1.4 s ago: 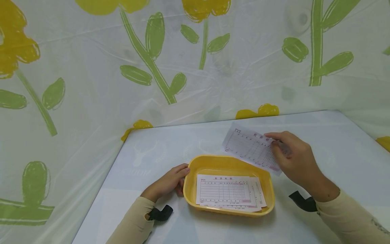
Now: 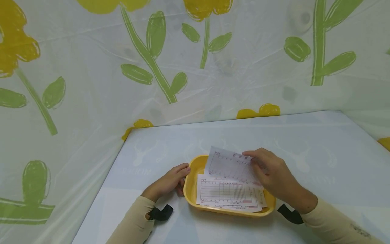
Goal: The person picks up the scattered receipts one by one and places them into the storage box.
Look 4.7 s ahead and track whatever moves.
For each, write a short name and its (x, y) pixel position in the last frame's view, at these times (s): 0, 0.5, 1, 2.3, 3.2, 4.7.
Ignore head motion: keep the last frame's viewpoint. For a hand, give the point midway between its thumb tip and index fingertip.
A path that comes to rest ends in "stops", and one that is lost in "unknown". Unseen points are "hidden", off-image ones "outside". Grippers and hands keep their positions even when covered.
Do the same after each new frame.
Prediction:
white printed paper receipt: (233, 167) (229, 173) (227, 179) (227, 184) (226, 184) hidden
right hand: (247, 161) (241, 166) (236, 170) (233, 176) (235, 186) unknown

